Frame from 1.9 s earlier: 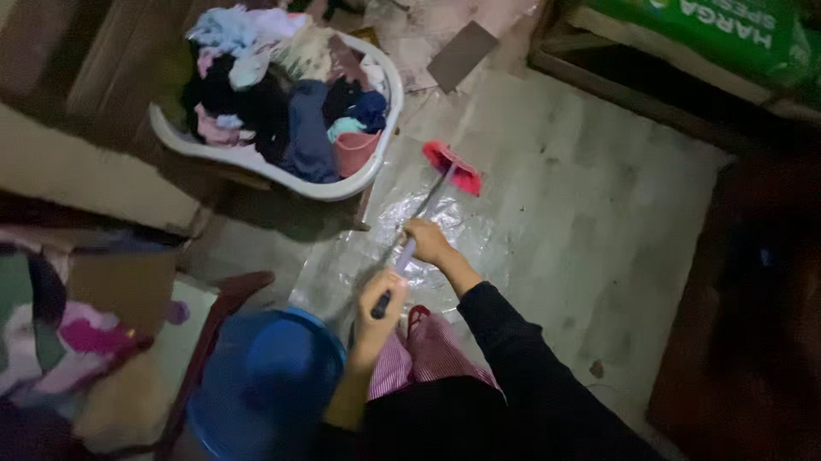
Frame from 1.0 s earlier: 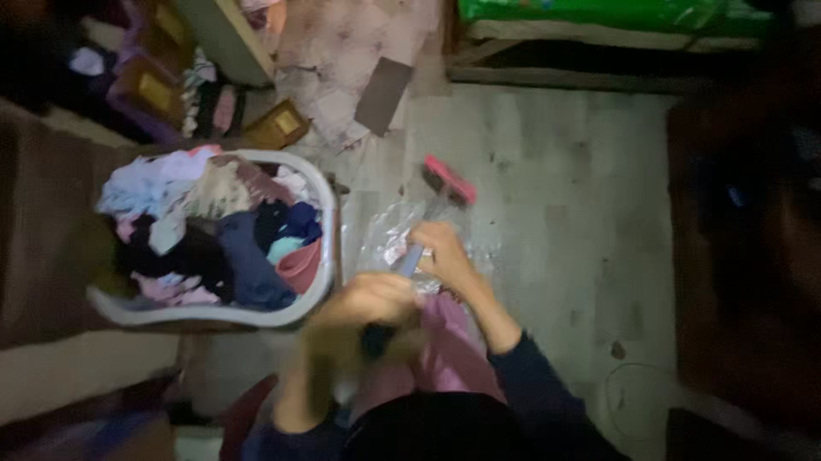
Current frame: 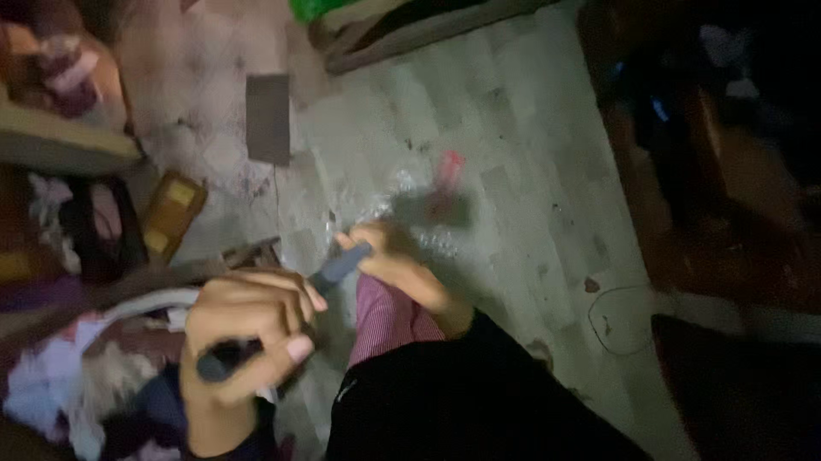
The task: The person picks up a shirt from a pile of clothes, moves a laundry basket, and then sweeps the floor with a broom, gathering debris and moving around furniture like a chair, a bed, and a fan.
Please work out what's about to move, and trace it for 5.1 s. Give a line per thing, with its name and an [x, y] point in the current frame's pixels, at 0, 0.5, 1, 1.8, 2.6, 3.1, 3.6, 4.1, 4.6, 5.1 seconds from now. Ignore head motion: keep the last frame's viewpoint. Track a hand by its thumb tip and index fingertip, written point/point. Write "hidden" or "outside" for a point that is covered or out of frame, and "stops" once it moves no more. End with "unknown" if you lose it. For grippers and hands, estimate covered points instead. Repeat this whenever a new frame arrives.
broom with red head and grey handle: [357, 255] [350, 144] [438, 91] [343, 10] outside outside outside outside outside outside
left hand: [307, 339]/[274, 350] [366, 239]/[366, 221] [404, 87]/[391, 89] outside outside outside outside outside outside outside
right hand: [347, 245]/[367, 253] [334, 185]/[348, 189] [446, 117]/[441, 107] [353, 118]/[353, 114] [286, 51]/[290, 46] [184, 48]/[185, 49] [119, 8]/[104, 6] [157, 78]/[161, 75] [75, 54]/[82, 57] outside

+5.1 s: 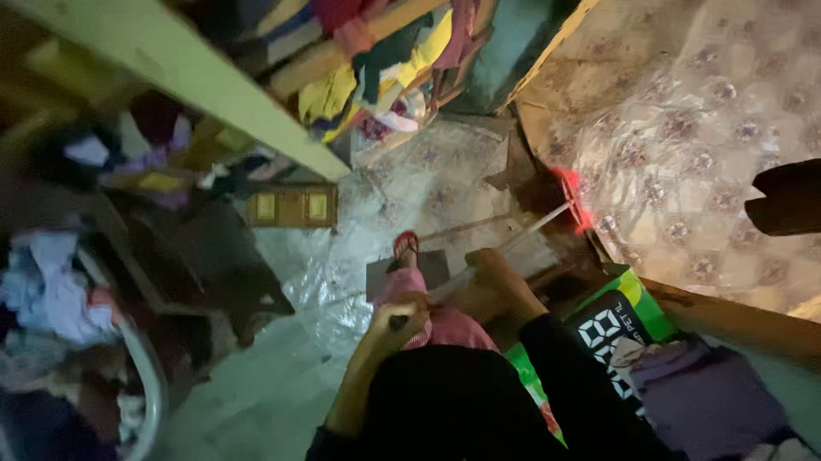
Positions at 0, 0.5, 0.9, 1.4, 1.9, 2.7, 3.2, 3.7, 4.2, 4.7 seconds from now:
broom with red head and grey handle: [511, 243] [449, 153] [544, 116] [723, 109] outside outside outside outside outside outside
left hand: [423, 318]/[410, 323] [411, 207]/[397, 202] [530, 87]/[513, 95] [718, 96]/[696, 105] outside outside outside outside outside outside
right hand: [450, 253]/[453, 252] [402, 198]/[416, 196] [503, 156]/[506, 140] [633, 159]/[634, 152] outside outside outside outside outside outside

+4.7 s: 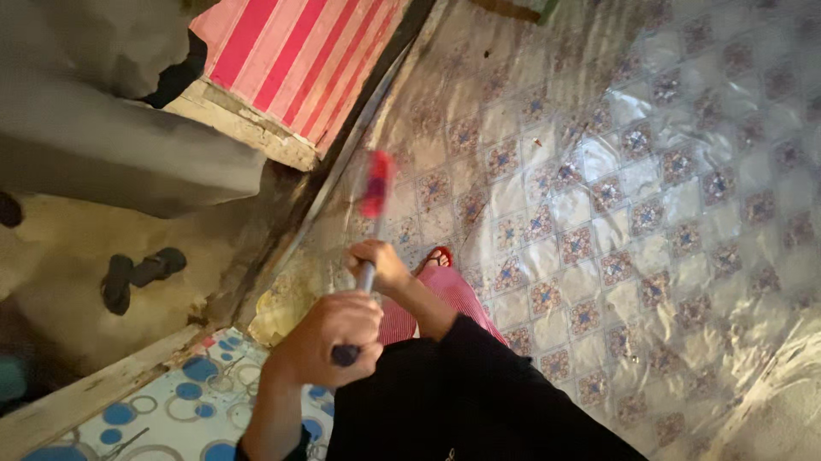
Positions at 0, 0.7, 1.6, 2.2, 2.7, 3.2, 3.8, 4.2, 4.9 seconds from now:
broom with red head and grey handle: [373, 233] [499, 201] [583, 41] outside outside outside outside outside outside
left hand: [379, 349]/[350, 346] [440, 253]/[422, 254] [533, 7]/[515, 13] outside outside outside outside outside outside
right hand: [350, 261]/[360, 262] [429, 227]/[439, 225] [495, 91]/[502, 82] outside [658, 38]/[665, 41] outside outside outside outside

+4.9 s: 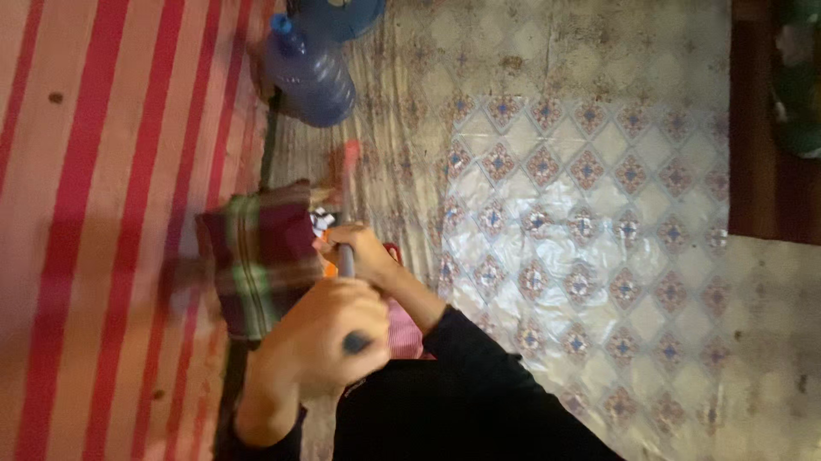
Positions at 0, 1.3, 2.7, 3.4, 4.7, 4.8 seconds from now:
broom with red head and grey handle: [346, 218] outside outside outside outside outside
left hand: [382, 348]/[359, 343] outside outside outside outside outside
right hand: [318, 249]/[337, 252] [419, 31]/[425, 31] outside outside outside outside

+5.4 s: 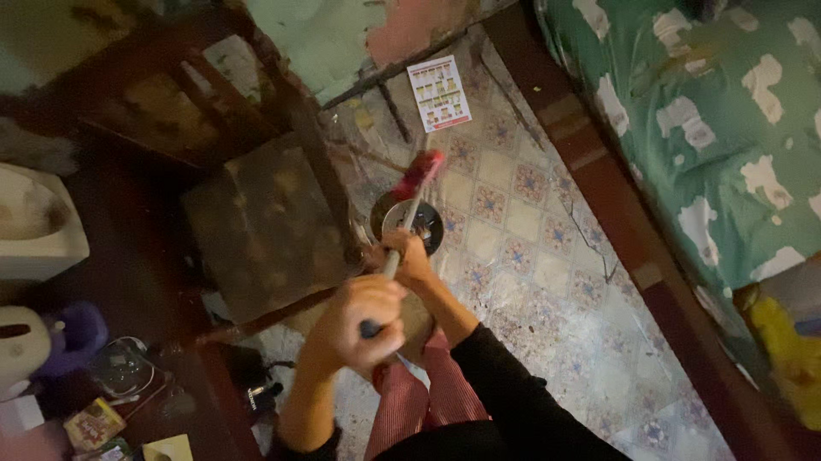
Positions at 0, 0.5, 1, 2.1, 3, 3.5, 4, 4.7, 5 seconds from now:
broom with red head and grey handle: [409, 220] [369, 168] [431, 200] [527, 190] outside [687, 177] [805, 77] outside outside
left hand: [396, 329]/[368, 331] [421, 256]/[407, 255] [376, 333]/[357, 335] [545, 299]/[525, 287] outside [644, 90]/[642, 93] outside outside outside
right hand: [376, 256]/[390, 256] [372, 202]/[371, 193] [384, 230]/[393, 235] [477, 218]/[488, 214] [554, 10]/[561, 3] [594, 181]/[596, 178] [666, 75]/[669, 75] outside [799, 353]/[797, 363]

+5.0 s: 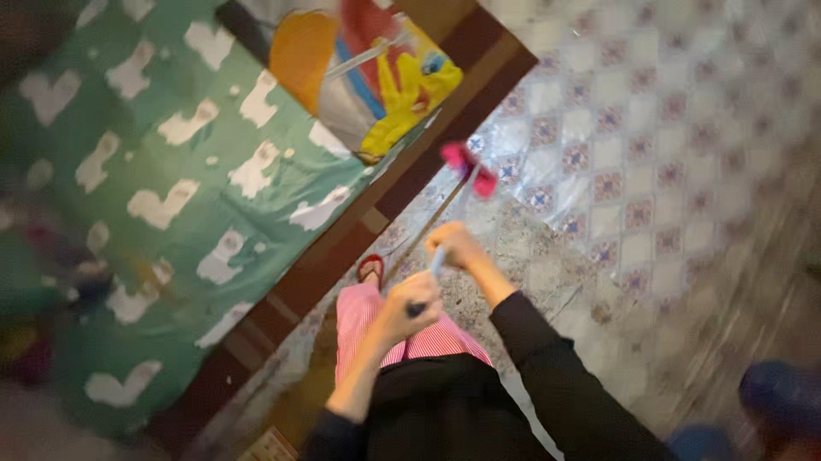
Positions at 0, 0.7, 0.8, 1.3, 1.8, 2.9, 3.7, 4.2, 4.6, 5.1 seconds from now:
broom with red head and grey handle: [454, 215] [519, 214] [551, 209] [606, 380] [634, 391] outside outside outside outside outside
left hand: [439, 306]/[430, 303] [509, 274]/[487, 264] [526, 282]/[518, 270] [646, 401]/[616, 362] outside outside outside outside outside outside
right hand: [430, 253]/[439, 250] [462, 231]/[471, 240] [495, 217]/[504, 227] [564, 343]/[564, 358] [578, 362]/[574, 372] [746, 414]/[736, 431] outside outside outside outside

